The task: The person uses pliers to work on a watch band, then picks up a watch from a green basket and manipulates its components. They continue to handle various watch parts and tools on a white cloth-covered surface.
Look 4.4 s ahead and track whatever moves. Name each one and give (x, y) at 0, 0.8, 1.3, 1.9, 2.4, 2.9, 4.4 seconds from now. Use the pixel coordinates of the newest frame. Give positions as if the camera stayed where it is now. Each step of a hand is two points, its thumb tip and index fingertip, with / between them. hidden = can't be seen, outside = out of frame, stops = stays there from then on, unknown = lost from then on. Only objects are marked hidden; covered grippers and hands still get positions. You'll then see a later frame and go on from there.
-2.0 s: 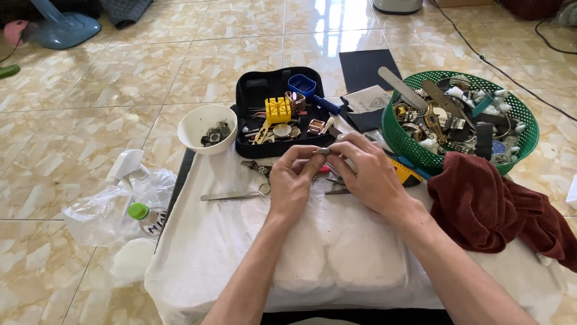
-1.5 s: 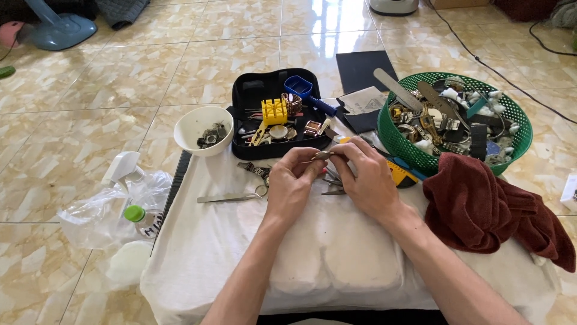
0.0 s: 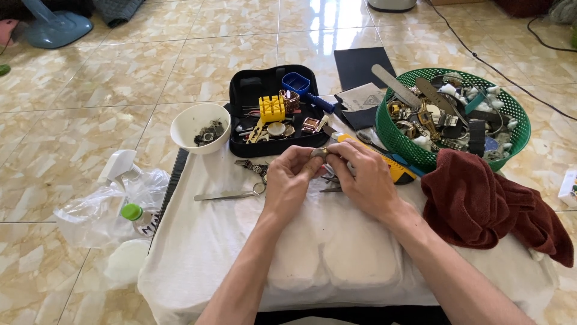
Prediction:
small round watch case: (319, 153) (319, 155) (326, 159) (325, 156) (330, 149) (390, 126) hidden
left hand: (322, 159)/(320, 153) (320, 161)/(321, 156) (334, 167)/(326, 152) (325, 166)/(324, 155) (328, 156)/(329, 149) (386, 130)/(385, 122) (420, 139)/(424, 134)
right hand: (330, 156)/(323, 153) (332, 158)/(326, 160) (332, 161)/(325, 156) (335, 160)/(325, 151) (337, 151)/(329, 141) (394, 145)/(393, 140) (464, 157)/(443, 151)

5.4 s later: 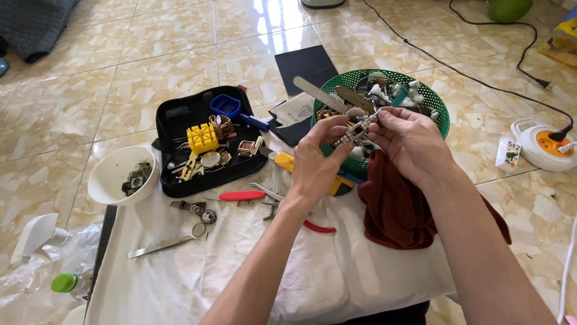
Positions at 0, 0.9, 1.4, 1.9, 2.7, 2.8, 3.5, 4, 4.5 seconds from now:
teal strap watch: (399, 97) (399, 97) (399, 97) (399, 97) (399, 97) (399, 97) (383, 106) (391, 98) (378, 103)
light grey strap watch: (319, 95) (319, 95) (319, 95) (319, 95) (319, 95) (319, 95) (309, 92) (304, 105) (309, 101)
left hand: (354, 144)/(349, 119) (354, 151)/(353, 137) (342, 153)/(343, 148) (339, 151)/(352, 131) (342, 151)/(350, 133) (342, 150)/(350, 136) (365, 128)/(364, 107) (368, 137)/(358, 132) (361, 148)/(363, 111)
right hand: (384, 112)/(383, 110) (409, 152)/(387, 149) (391, 146)/(371, 137) (386, 138)/(370, 138) (365, 142)/(365, 139) (367, 142)/(365, 140) (376, 152)/(360, 136) (382, 125)/(381, 118) (364, 130)/(371, 138)

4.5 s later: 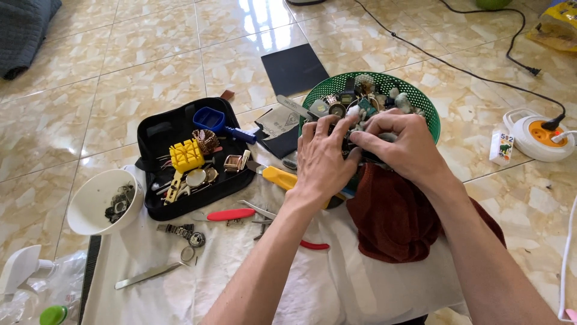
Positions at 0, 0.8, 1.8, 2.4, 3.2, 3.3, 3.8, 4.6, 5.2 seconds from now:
teal strap watch: (368, 108) (339, 123) (338, 149) (355, 153) hidden hidden hidden hidden hidden
left hand: (355, 154)/(354, 115) (318, 117)/(323, 113) (330, 147)/(320, 134) (332, 138)/(304, 95) (365, 141)/(358, 125) (363, 143)/(356, 124) (361, 139)/(358, 121) (363, 139)/(363, 124) (363, 143)/(366, 117)
right hand: (356, 136)/(364, 143) (343, 138)/(347, 121) (364, 128)/(362, 112) (380, 121)/(359, 114) (368, 119)/(370, 107) (367, 119)/(365, 109) (362, 129)/(355, 127) (370, 134)/(363, 140) (369, 136)/(363, 138)

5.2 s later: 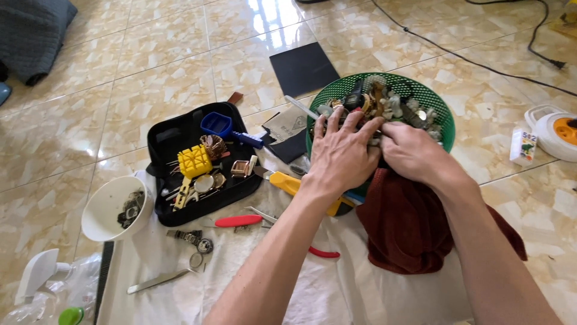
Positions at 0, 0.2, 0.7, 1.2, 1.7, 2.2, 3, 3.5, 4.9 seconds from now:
left hand: (375, 146)/(378, 119) (371, 149)/(372, 136) (373, 148)/(373, 137) (372, 149)/(373, 137) (375, 150)/(374, 133) (373, 150)/(368, 122) (372, 145)/(369, 124) (371, 148)/(368, 124) (373, 143)/(372, 133)
right hand: (381, 138)/(375, 139) (390, 138)/(392, 148) (402, 130)/(411, 131) (396, 129)/(399, 123) (396, 128)/(400, 124) (379, 112)/(396, 113) (381, 132)/(395, 140) (385, 127)/(400, 130) (392, 126)/(402, 131)

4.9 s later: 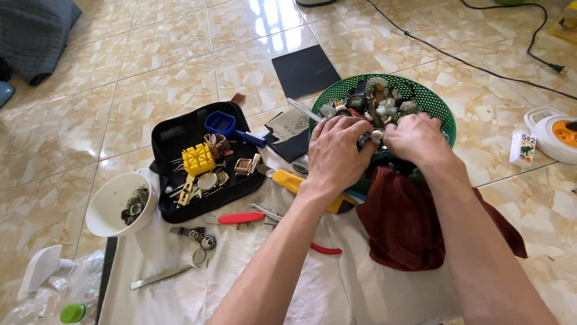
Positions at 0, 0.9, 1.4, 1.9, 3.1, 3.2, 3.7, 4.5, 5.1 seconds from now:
left hand: (373, 144)/(372, 135) (372, 145)/(370, 135) (374, 144)/(371, 135) (374, 143)/(373, 135) (374, 144)/(372, 136) (375, 145)/(373, 137) (374, 145)/(373, 136) (366, 130)/(361, 129) (367, 132)/(363, 130)
right hand: (391, 129)/(401, 134) (384, 133)/(380, 139) (385, 132)/(382, 133) (392, 128)/(386, 127) (403, 133)/(404, 141) (398, 131)/(413, 136) (408, 127)/(411, 124) (407, 114)/(404, 106) (397, 120)/(396, 119)

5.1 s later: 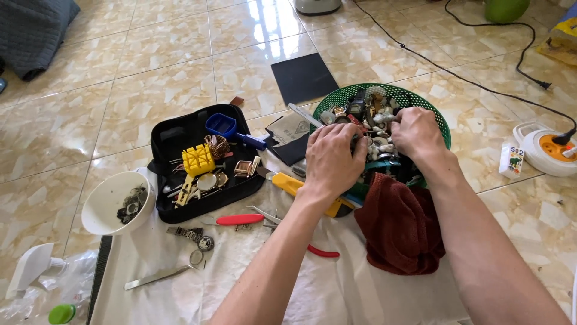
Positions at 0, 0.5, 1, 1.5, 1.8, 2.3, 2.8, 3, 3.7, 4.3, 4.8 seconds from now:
small silver watch piece: hidden (386, 123) (374, 128) (371, 131) (371, 133) (372, 127) stops
left hand: (365, 138)/(361, 137) (361, 132)/(358, 131) (373, 138)/(371, 132) (366, 141)/(368, 124) (369, 139)/(371, 131) (366, 132)/(364, 129) stops
right hand: (394, 128)/(392, 127) (397, 120)/(388, 113) (378, 135)/(376, 120) (376, 136)/(373, 121) (375, 143)/(368, 126) (379, 139)/(378, 125) (378, 136)/(381, 127) (378, 137)/(386, 129) (381, 134)/(389, 120) (375, 140)/(377, 125) (372, 142)/(375, 130)

